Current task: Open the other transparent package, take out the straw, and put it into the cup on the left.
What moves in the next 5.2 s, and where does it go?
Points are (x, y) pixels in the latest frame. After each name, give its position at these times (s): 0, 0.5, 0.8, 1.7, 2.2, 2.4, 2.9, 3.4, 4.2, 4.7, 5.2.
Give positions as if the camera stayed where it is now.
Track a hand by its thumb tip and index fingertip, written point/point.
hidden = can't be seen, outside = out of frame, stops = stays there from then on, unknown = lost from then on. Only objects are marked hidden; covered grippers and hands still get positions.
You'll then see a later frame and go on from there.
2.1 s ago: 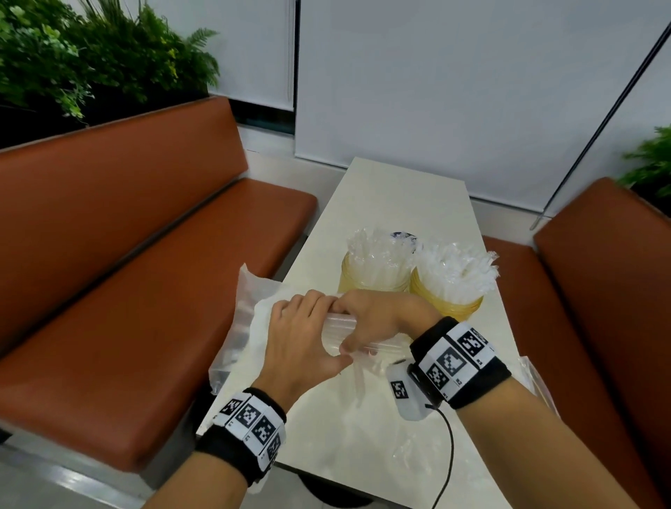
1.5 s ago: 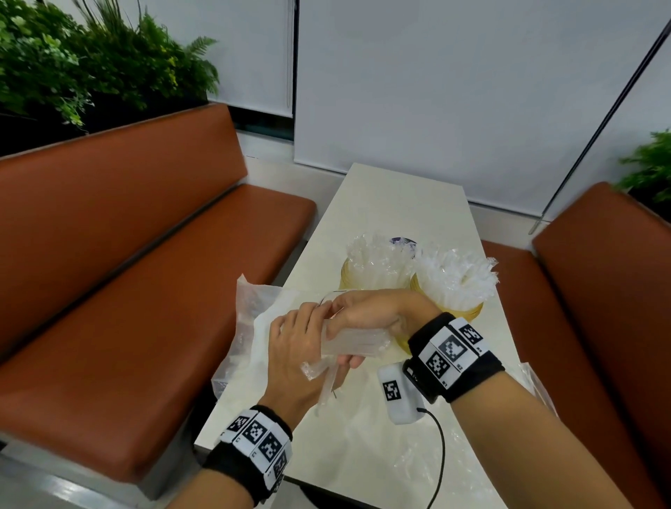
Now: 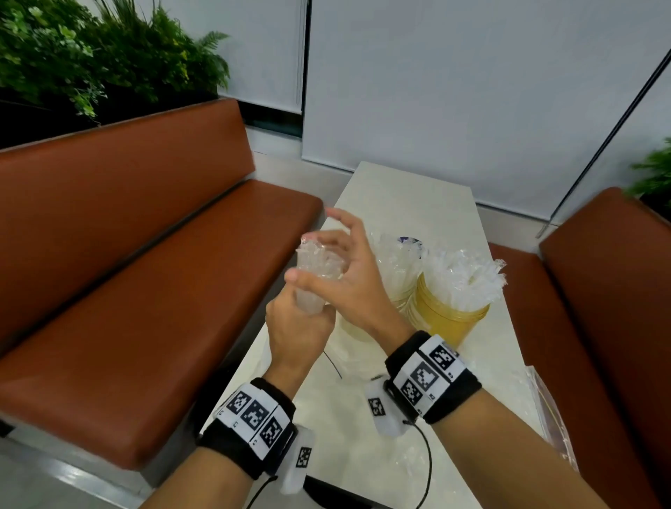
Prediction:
clear zip bag with white stripe: (270, 359) (292, 347) (303, 335) (316, 324) (319, 322) (320, 324) (314, 327) (310, 326) (284, 332) (267, 335) (299, 326)
thick bundle of clear wrapped straws: (316, 275) (358, 211) (415, 165) (406, 226) (393, 236) (385, 247) (380, 252) (381, 275) hidden hidden hidden
left hand: (329, 296)/(325, 292) (341, 318)/(316, 290) (319, 320)/(309, 290) (318, 308)/(319, 278) (319, 309)/(322, 280) (320, 310)/(322, 282) (313, 312)/(321, 285) (296, 324)/(323, 279) (303, 326)/(339, 270) (289, 338)/(328, 282) (272, 320)/(299, 269)
right hand: (288, 276)/(317, 222) (343, 168)/(347, 163) (397, 138)/(410, 128) (383, 216)/(395, 213) (370, 229)/(395, 201) (377, 194)/(398, 155) (379, 182)/(376, 184) (378, 212)/(382, 218) (313, 340)/(314, 330) (319, 341)/(327, 332) (409, 175)/(409, 182)

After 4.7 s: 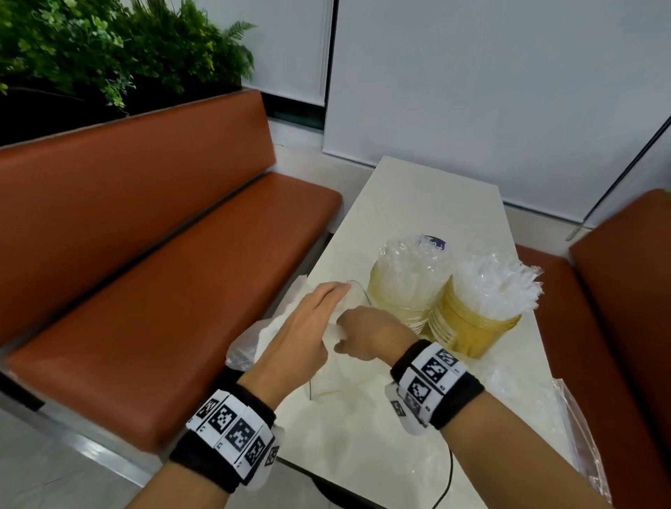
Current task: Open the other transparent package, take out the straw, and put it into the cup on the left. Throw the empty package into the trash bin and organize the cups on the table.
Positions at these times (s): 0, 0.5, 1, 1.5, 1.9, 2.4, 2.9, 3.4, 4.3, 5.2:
clear zip bag with white stripe: (285, 334) (317, 327) (325, 340) (338, 336) (343, 334) (302, 301) (376, 303) (479, 354) (474, 439) (393, 352)
clear zip bag: (524, 425) (524, 425) (524, 425) (524, 425) (524, 425) (524, 425) (524, 425) (524, 425) (464, 465) (413, 372)
thin bundle of clear wrapped straws: hidden (469, 173) (427, 225) (412, 265) hidden hidden hidden hidden hidden hidden
left hand: (308, 337)/(349, 283) (291, 318)/(320, 267) (300, 320)/(330, 282) (317, 315)/(347, 278) (311, 312)/(343, 269) (380, 351)/(395, 329) (312, 254)/(328, 266) (400, 312)/(405, 325) (425, 426)/(434, 415) (340, 324)/(346, 336)
right hand: (337, 341)/(345, 333) (441, 173)/(441, 181) (405, 225)/(415, 214) (410, 234)/(412, 225) (410, 246)/(411, 232) (375, 256)/(361, 270) (463, 234)/(451, 254) (607, 321)/(604, 368) (520, 464)/(554, 444) (506, 399)/(501, 332)

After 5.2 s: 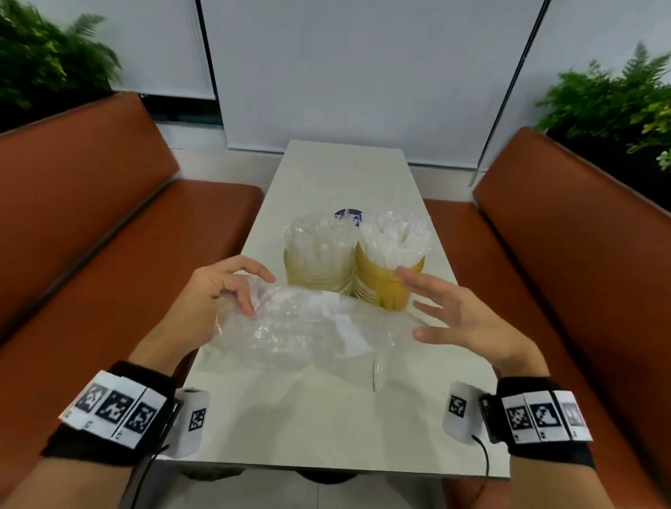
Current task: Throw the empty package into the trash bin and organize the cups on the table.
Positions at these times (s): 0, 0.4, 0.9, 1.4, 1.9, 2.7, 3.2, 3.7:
clear zip bag with white stripe: (304, 325) (284, 327) (231, 333) hidden hidden hidden hidden hidden
clear zip bag: (320, 338) (302, 348) (241, 352) hidden hidden hidden hidden hidden
pale translucent cup of clear straws: (320, 264) (320, 264) (320, 264) (320, 264) (320, 264) (320, 264) (318, 278) (316, 248)
yellow cup of white straws: (388, 269) (388, 269) (388, 269) (388, 269) (388, 269) (388, 269) (386, 270) (377, 240)
left hand: (248, 314)/(251, 324) (251, 289)/(272, 268) (179, 306)/(193, 296) unknown
right hand: (406, 336)/(394, 278) (340, 367)/(337, 339) (305, 389)/(302, 351) unknown

